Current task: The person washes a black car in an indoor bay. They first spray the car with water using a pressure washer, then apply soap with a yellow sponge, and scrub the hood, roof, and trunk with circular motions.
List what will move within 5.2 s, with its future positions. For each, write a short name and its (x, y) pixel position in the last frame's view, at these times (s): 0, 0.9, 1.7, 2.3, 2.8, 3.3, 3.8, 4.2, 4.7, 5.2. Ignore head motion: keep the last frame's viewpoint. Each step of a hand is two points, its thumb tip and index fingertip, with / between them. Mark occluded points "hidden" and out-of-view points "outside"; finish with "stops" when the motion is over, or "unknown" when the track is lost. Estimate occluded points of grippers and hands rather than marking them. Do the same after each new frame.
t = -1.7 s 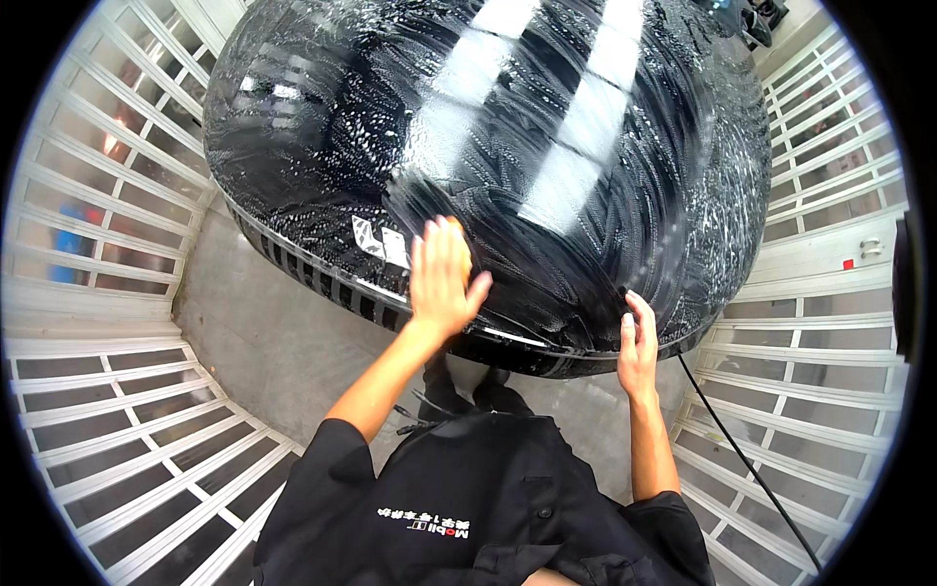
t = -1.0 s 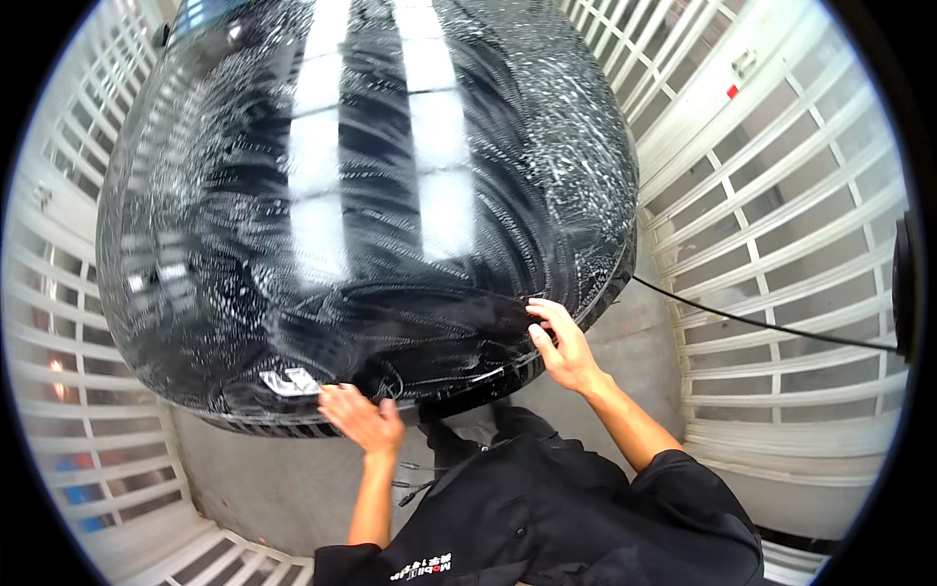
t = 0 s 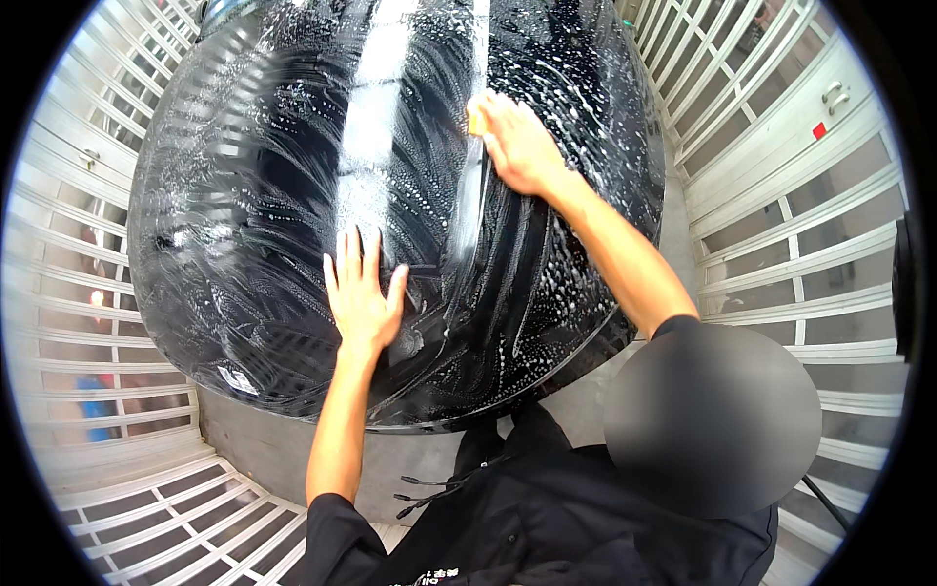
small yellow sponge: (479, 120) (454, 106) (477, 223) (538, 243) (586, 262) (591, 239) (505, 299) (474, 352) (341, 383) (356, 351)
left hand: (400, 268)/(372, 228) (380, 257)/(347, 219) (360, 255)/(326, 223) (392, 324)/(356, 298) (338, 368)/(302, 355) (411, 373)/(366, 358) (481, 360)/(442, 326) (357, 404)/(331, 370) (235, 364)/(222, 340) (282, 380)/(267, 352)
right hand: (486, 135)/(482, 100) (457, 157)/(450, 106) (501, 270)/(473, 209) (504, 248)/(510, 195) (567, 294)/(580, 257) (582, 270)/(593, 237) (517, 345)/(505, 310) (454, 385)/(467, 348) (329, 406)/(340, 379) (345, 384)/(354, 354)

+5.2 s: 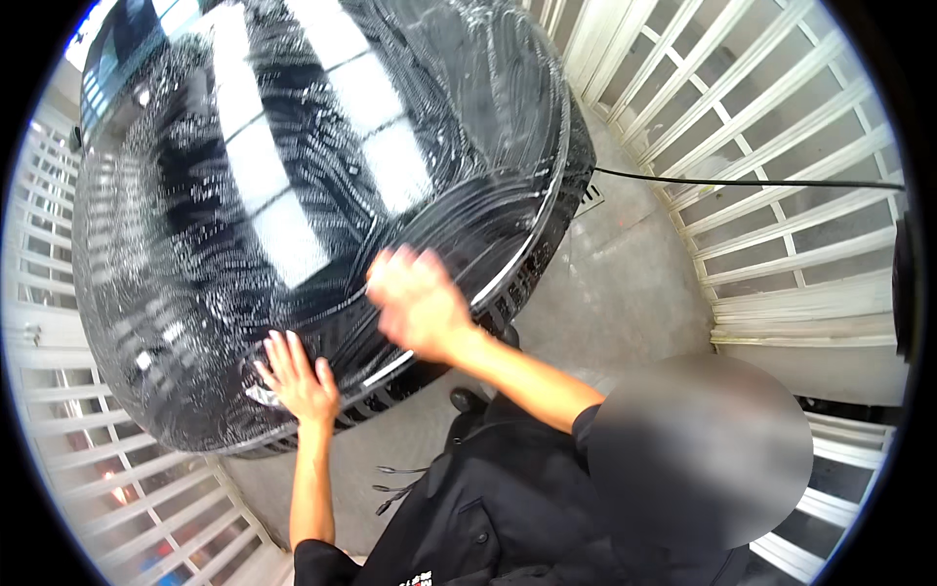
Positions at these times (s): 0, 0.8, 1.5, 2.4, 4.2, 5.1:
small yellow sponge: (381, 268) (491, 25) hidden outside (457, 75) (508, 114)
left hand: (319, 358)/(289, 333) (469, 160)/(425, 129) (472, 135)/(427, 108) (479, 87)/(432, 92) (503, 172)/(476, 193) (502, 169)/(476, 191)
right hand: (386, 314)/(380, 270) (492, 64)/(485, 38) (439, 8)/outside outside (492, 104)/(448, 76) (553, 131)/(503, 112)

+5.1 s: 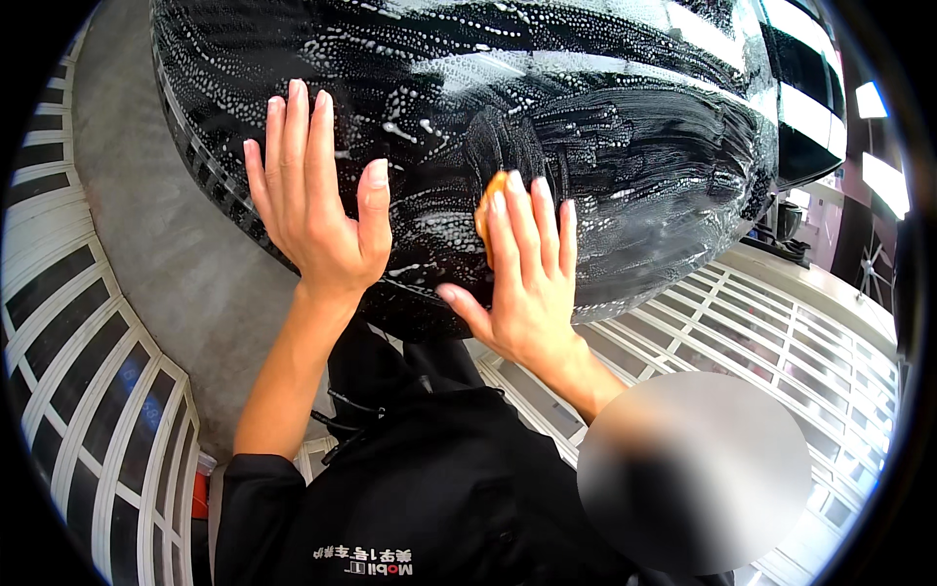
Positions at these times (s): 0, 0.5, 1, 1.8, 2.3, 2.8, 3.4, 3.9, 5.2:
small yellow sponge: (492, 207) (463, 148) (611, 131) (433, 159) (575, 74) (516, 92) (433, 126) hidden (563, 84)
left hand: (367, 156)/(326, 90) (372, 152)/(331, 85) (360, 148)/(335, 86) (361, 149)/(353, 88) (357, 154)/(348, 90) (357, 155)/(349, 89) (354, 152)/(344, 88) (362, 152)/(348, 87) (386, 194)/(388, 128)
right hand: (444, 288)/(497, 195) (416, 258)/(466, 149) (505, 177)/(592, 96) (398, 271)/(450, 156) (525, 87)/(596, 28) (417, 159)/(447, 52) (395, 173)/(418, 70) (566, 40)/outside (500, 147)/(561, 66)

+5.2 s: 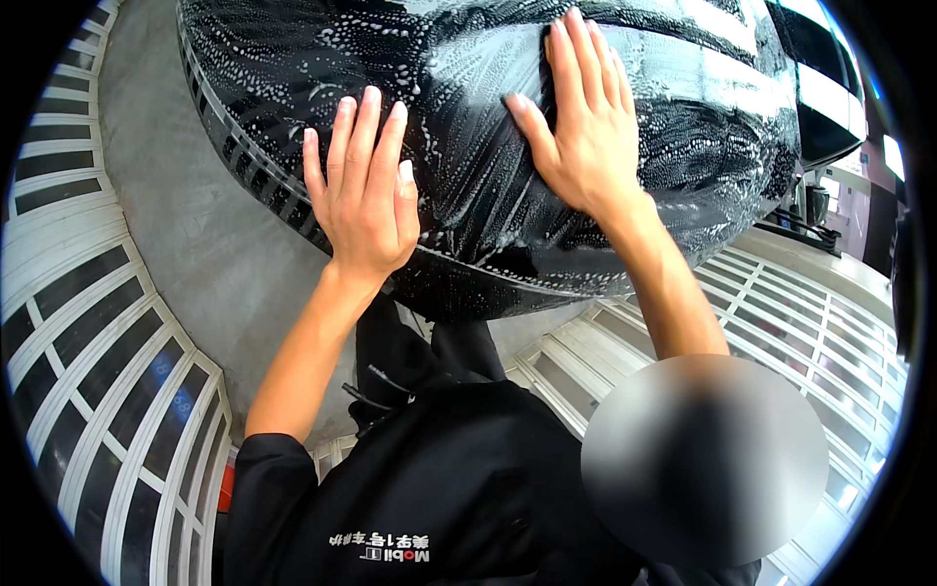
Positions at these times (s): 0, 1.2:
small yellow sponge: (552, 53) (642, 99)
left hand: (399, 164)/(397, 106) (506, 203)/(504, 139)
right hand: (503, 117)/(546, 37) (602, 119)/(650, 67)

